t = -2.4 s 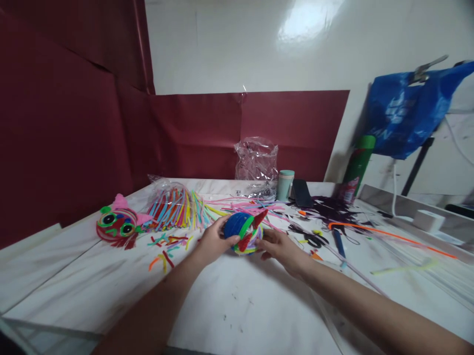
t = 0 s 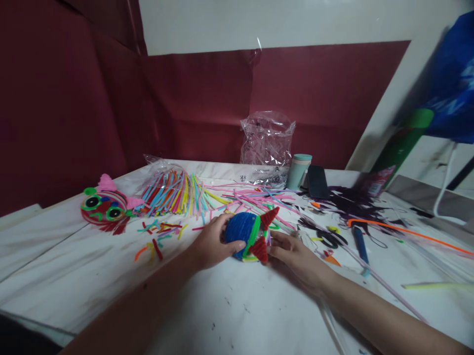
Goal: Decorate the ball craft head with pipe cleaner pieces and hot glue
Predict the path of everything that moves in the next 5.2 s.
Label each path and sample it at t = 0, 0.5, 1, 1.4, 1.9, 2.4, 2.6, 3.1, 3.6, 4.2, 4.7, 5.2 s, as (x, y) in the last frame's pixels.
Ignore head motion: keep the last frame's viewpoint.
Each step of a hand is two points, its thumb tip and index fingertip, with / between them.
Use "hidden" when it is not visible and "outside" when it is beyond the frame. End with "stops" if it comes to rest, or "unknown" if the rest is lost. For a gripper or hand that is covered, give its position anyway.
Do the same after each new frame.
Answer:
blue pipe cleaner ball head with red ears: (247, 236) (245, 239) (249, 244) (243, 232) (230, 219) (229, 222) (227, 221) (228, 220) (229, 224) (231, 225) stops
white hot glue gun: (310, 249) (310, 249) (310, 249) (310, 249) (309, 252) (340, 238) (359, 226) (339, 239) (278, 255) (277, 257) stops
left hand: (242, 245)/(237, 217) (243, 235)/(238, 220) unknown
right hand: (262, 246)/(254, 238) (264, 241)/(256, 230) (267, 233)/(256, 236) (286, 211)/(275, 210) (335, 262)/(326, 257) (343, 253)/(334, 246) (348, 234)/(337, 240) (327, 247)/(311, 248) (281, 268)/(269, 260) (278, 264)/(267, 262) (280, 259)/(271, 262) (277, 261)/(273, 266)

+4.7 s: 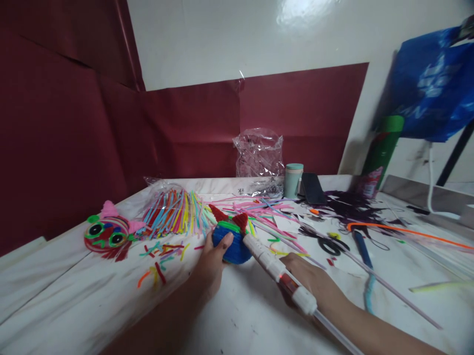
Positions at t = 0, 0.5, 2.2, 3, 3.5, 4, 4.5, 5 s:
blue pipe cleaner ball head with red ears: (233, 242) (233, 242) (231, 240) (229, 234) (232, 238) (241, 244) (241, 257) (241, 257)
white hot glue gun: (280, 273) (281, 273) (302, 263) (367, 227) (326, 229) (332, 235) stops
left hand: (231, 232)/(222, 224) (232, 233)/(223, 224) (229, 231)/(221, 224) (228, 226)/(223, 222) (234, 230)/(224, 222) (238, 237)/(234, 228) (240, 241)/(236, 235) (240, 250)/(231, 232)
right hand: (283, 273)/(275, 277) (280, 275)/(277, 281) (291, 274)/(285, 269) (383, 242)/(381, 240) (343, 244)/(338, 235) (276, 254)/(267, 224) (260, 272)/(251, 235) (258, 272)/(251, 236)

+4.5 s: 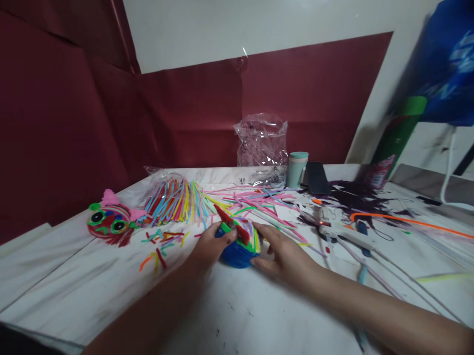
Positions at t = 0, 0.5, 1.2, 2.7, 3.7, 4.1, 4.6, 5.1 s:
blue pipe cleaner ball head with red ears: (238, 245) (239, 245) (238, 244) (239, 239) (238, 234) (239, 235) (236, 234) (243, 239)
slim dark blue craft tool: (364, 235) (364, 235) (364, 235) (364, 235) (364, 235) (364, 235) (333, 237) (300, 239)
left hand: (238, 230)/(235, 224) (237, 239)/(229, 220) (237, 238)/(227, 220) (239, 238)/(243, 226) (226, 224)/(227, 228) (227, 228)/(230, 227) (229, 231)/(228, 220) (239, 239)/(236, 227)
right hand: (257, 259)/(249, 224) (255, 259)/(249, 225) (255, 258)/(249, 223) (254, 247)/(250, 226) (352, 167)/(351, 164) (399, 231)/(393, 239) (375, 233)/(358, 230) unknown

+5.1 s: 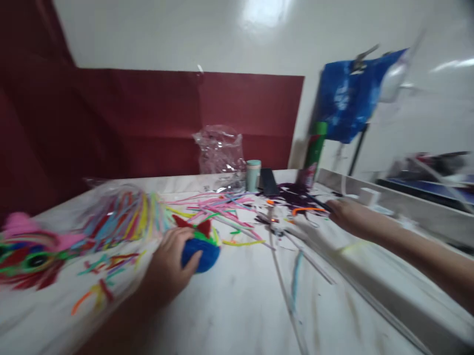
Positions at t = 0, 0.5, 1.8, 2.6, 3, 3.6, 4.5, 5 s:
slim dark blue craft tool: (251, 237) (217, 248) (216, 242) (216, 241) (221, 249) (228, 252) (214, 253) (216, 246)
left hand: (196, 250)/(193, 239) (201, 253)/(198, 244) (188, 245)/(197, 239) (188, 245)/(197, 240) (194, 246)/(196, 239) (194, 248)/(195, 238) (199, 252)/(203, 237) (201, 253)/(203, 238)

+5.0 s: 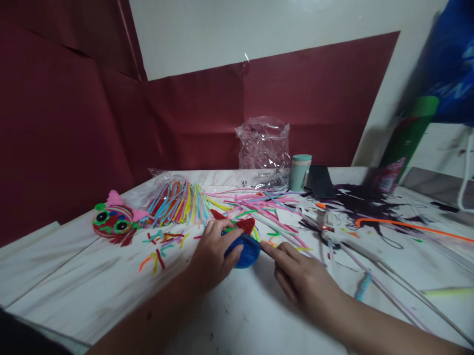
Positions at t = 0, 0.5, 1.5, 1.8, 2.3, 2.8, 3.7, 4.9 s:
slim dark blue craft tool: (258, 244) (259, 244) (258, 246) (258, 262) (245, 269) (259, 254) (261, 253) (266, 257)
right hand: (280, 264)/(259, 245) (282, 264)/(259, 246) (281, 266)/(260, 248) (274, 272)/(256, 255) (270, 289)/(253, 282) (275, 277)/(252, 252) (274, 272)/(254, 248) (276, 271)/(255, 249)

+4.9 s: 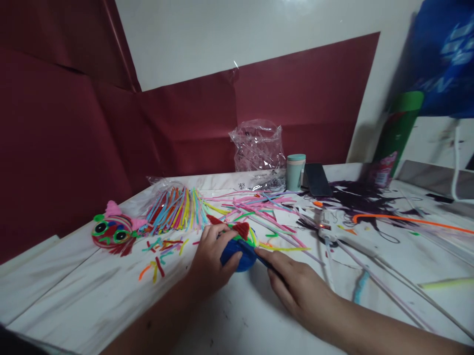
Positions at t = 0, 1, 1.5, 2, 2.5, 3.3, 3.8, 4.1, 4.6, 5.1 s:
blue pipe cleaner ball head with red ears: (237, 248) (231, 248) (230, 242) (225, 236) (236, 246) (241, 246) (245, 247) stops
slim dark blue craft tool: (261, 259) (265, 247) (256, 292) (280, 278) (309, 263) stops
left hand: (240, 253)/(238, 234) (229, 242)/(218, 222) (234, 249)/(220, 224) (226, 255)/(218, 216) (236, 270)/(226, 225) (239, 265)/(237, 231) (264, 272)/(267, 283) (262, 286)/(265, 306) (242, 232)/(240, 239) (247, 244)/(246, 229)
right hand: (272, 273)/(252, 252) (264, 252)/(253, 256) (261, 292)/(245, 293) unknown

